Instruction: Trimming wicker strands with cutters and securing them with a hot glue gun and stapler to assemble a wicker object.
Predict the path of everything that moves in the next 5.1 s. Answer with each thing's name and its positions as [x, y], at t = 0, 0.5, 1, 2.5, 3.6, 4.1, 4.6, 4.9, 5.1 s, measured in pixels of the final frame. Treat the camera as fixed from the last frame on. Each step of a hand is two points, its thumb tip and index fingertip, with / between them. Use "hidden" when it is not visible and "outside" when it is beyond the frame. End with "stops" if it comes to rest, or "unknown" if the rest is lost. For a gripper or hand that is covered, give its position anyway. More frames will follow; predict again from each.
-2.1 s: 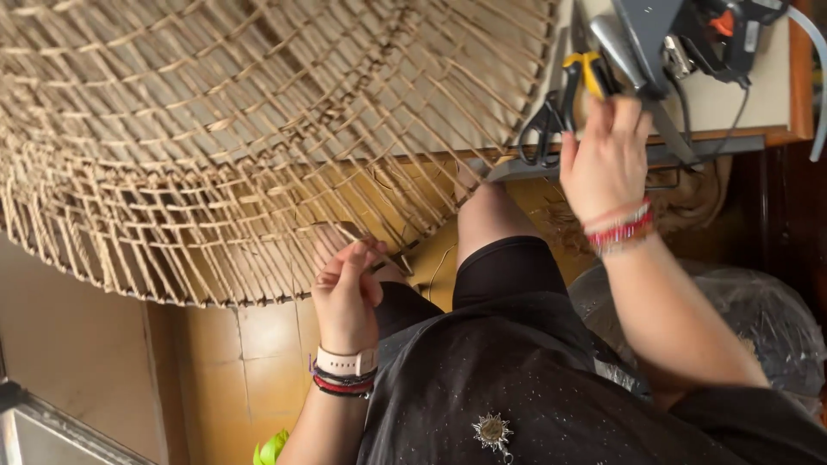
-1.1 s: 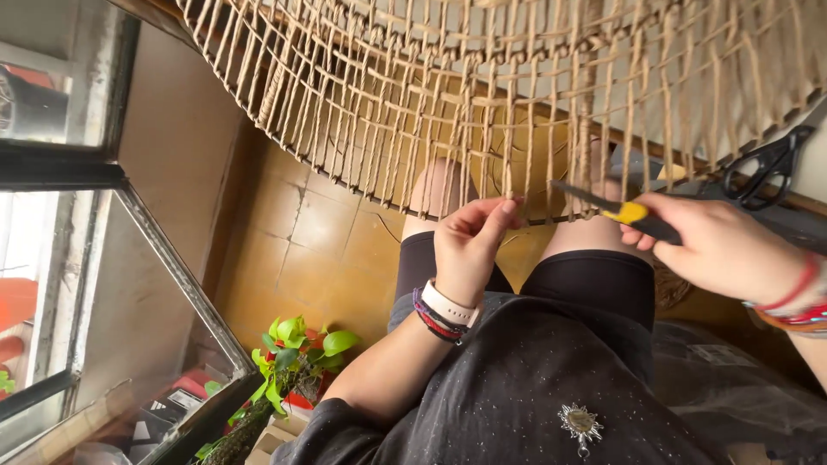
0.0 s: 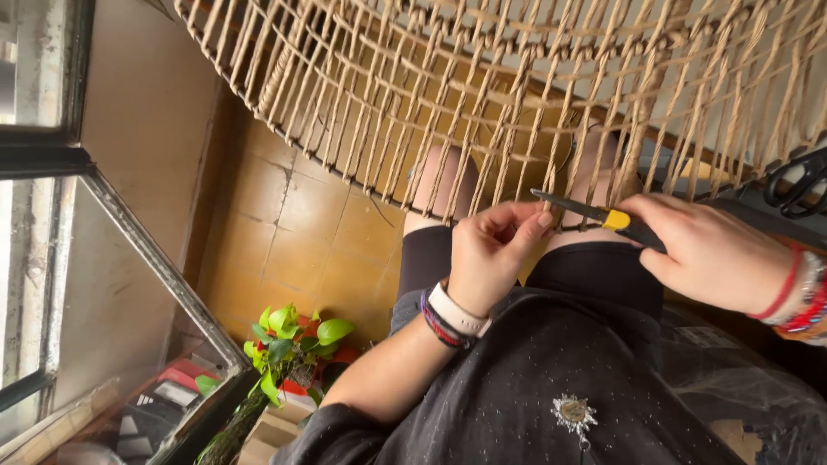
yellow and black needle-nose pliers: [615, 220] [610, 222] [611, 225] [615, 201] [634, 176] outside outside outside outside
left hand: [548, 219]/[548, 211] [547, 224]/[547, 216] [550, 220]/[551, 231] [561, 222]/[565, 216] [569, 224]/[569, 218] outside outside outside outside
right hand: [643, 250]/[621, 202] [642, 251]/[620, 207] [647, 256]/[621, 208] [576, 202]/[589, 200] [608, 174]/[620, 161] [822, 251]/outside outside outside outside

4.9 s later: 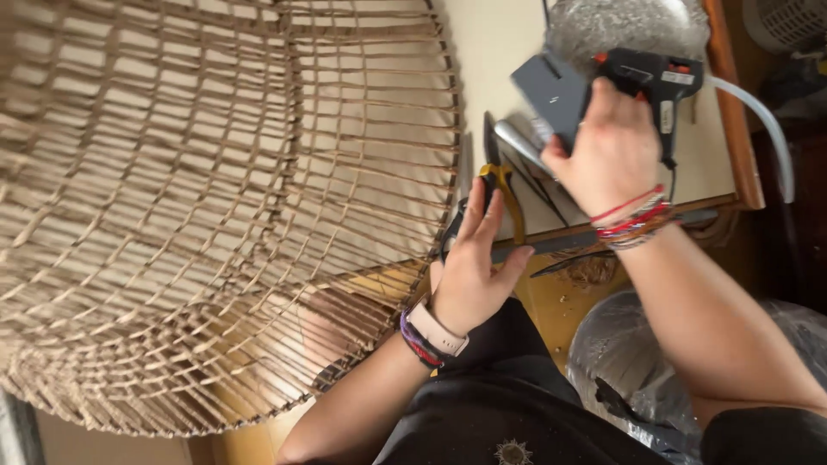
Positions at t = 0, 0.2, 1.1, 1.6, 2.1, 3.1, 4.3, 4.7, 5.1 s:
gray staple gun: [556, 96] [562, 92] [574, 107] [569, 210] [360, 401] [369, 366] [325, 392] [332, 390] [343, 384]
left hand: [528, 248]/[498, 190] [526, 250]/[504, 189] [552, 266]/[548, 210] [586, 227]/[593, 189] [356, 355]/[364, 331] [265, 425]/[257, 427] [238, 411]/[253, 406] stops
right hand: [554, 133]/[602, 84] [572, 134]/[606, 86] [565, 145]/[620, 80] [569, 246]/[562, 208] [417, 414]/[389, 344] [417, 373]/[396, 352] [356, 410]/[359, 372] [359, 412]/[364, 371] [368, 396]/[377, 379]

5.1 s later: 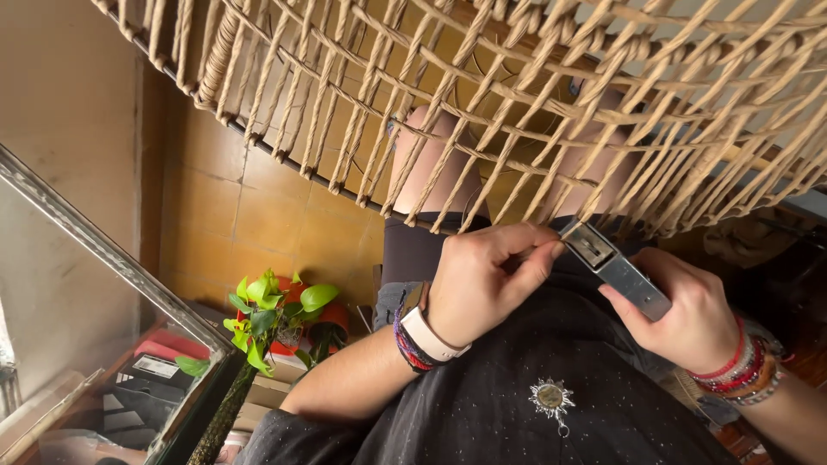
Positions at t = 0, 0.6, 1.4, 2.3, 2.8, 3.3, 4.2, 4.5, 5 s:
yellow and black needle-nose pliers: outside outside outside outside outside [640, 274] [633, 282] [633, 259] [735, 292]
gray staple gun: [618, 271] [592, 300] [519, 299] [560, 303] stops
left hand: [559, 252]/[558, 255] [568, 267]/[578, 237] [579, 245]/[582, 227] [586, 248]/[581, 243] [567, 245]/[567, 236] [585, 251]/[587, 244] [599, 258]/[587, 248] [591, 255]/[580, 246] [589, 264]/[579, 234]
right hand: [604, 289]/[624, 277] [610, 340]/[594, 282] [533, 316]/[539, 270] outside outside [665, 307]/[667, 259] [655, 316]/[613, 324] [646, 294]/[621, 290] [756, 328]/[758, 269]

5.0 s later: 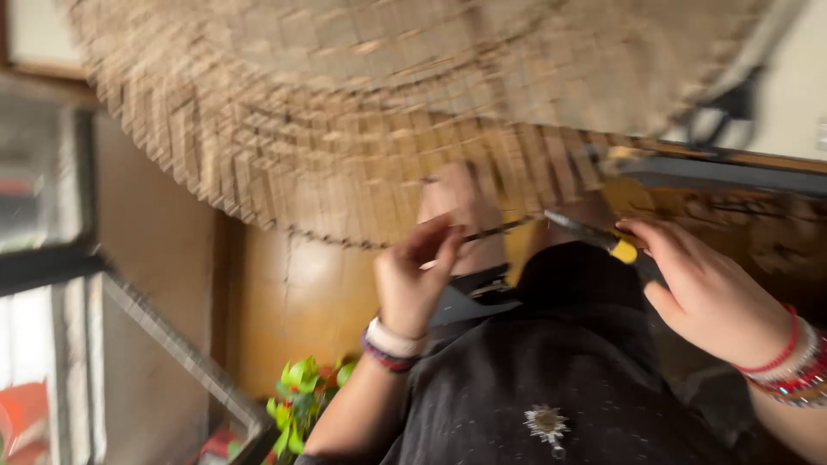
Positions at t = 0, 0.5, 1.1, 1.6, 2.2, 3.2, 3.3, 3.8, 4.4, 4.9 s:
yellow and black needle-nose pliers: [620, 248] [805, 86] [778, 67] hidden hidden hidden hidden hidden hidden hidden
black tweezers: hidden outside outside [823, 1] [551, 224] [487, 218] [488, 218] [472, 208] [480, 211] [497, 214]
left hand: [461, 240]/[455, 222] [648, 236]/[660, 220] [648, 223]/[662, 211] [561, 256]/[572, 246] [475, 219]/[471, 219] [452, 228]/[454, 210] [452, 227]/[454, 210] [449, 226]/[446, 205] [440, 226]/[439, 204] [442, 230]/[439, 207]
right hand: [658, 278]/[625, 222] [756, 133]/outside [811, 78]/[817, 59] [770, 55]/[792, 37] [557, 228]/[541, 210] [513, 226]/[494, 209] [513, 225]/[494, 208] [508, 220]/[493, 207] [515, 228]/[497, 206] [516, 228]/[501, 207]

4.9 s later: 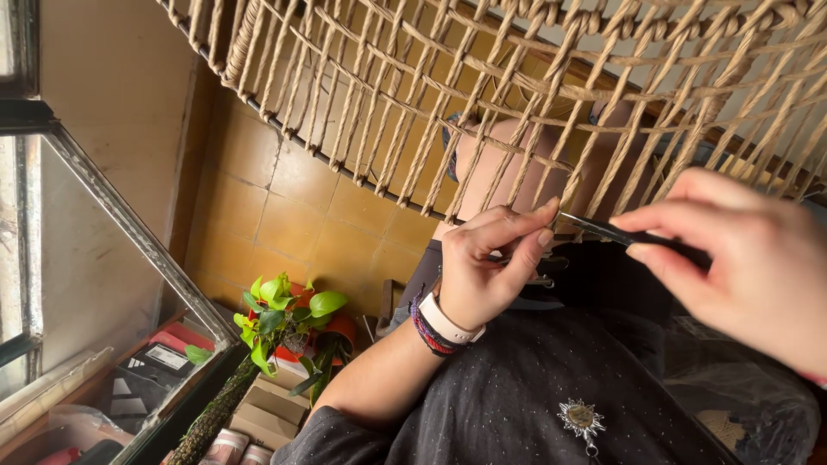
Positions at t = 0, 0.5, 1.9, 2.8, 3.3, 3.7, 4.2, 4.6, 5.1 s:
black tweezers: [625, 236] [623, 237] [621, 237] [573, 222] [586, 226] [594, 225] [599, 228] [594, 225] [593, 223]
left hand: [547, 235]/[554, 205] [543, 235]/[551, 206] [541, 236]/[548, 208] [533, 246]/[544, 210] [536, 252]/[549, 215] stops
right hand: [635, 255]/[619, 222] [628, 256]/[615, 223] [629, 253]/[618, 224] [648, 228]/[594, 218] [628, 244]/[591, 223] [624, 235]/[581, 212] stops

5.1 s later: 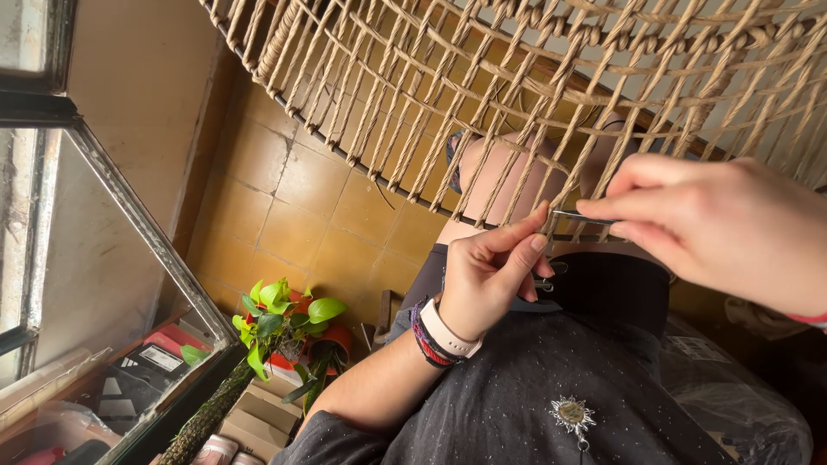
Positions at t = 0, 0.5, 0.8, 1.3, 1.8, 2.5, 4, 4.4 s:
black tweezers: [592, 218] [591, 220] [584, 214] [601, 225] [583, 237] [581, 235] [581, 232] [618, 256]
left hand: [541, 241]/[548, 208] [543, 244]/[549, 209] [541, 243]/[549, 209] [546, 243]/[557, 221] stops
right hand: [624, 233]/[583, 215] [628, 236]/[583, 215] [639, 218]/[588, 210] [636, 250]/[613, 219] [622, 260]/[603, 239] [625, 255]/[604, 244] [611, 253]/[600, 244] [614, 271]/[596, 240]

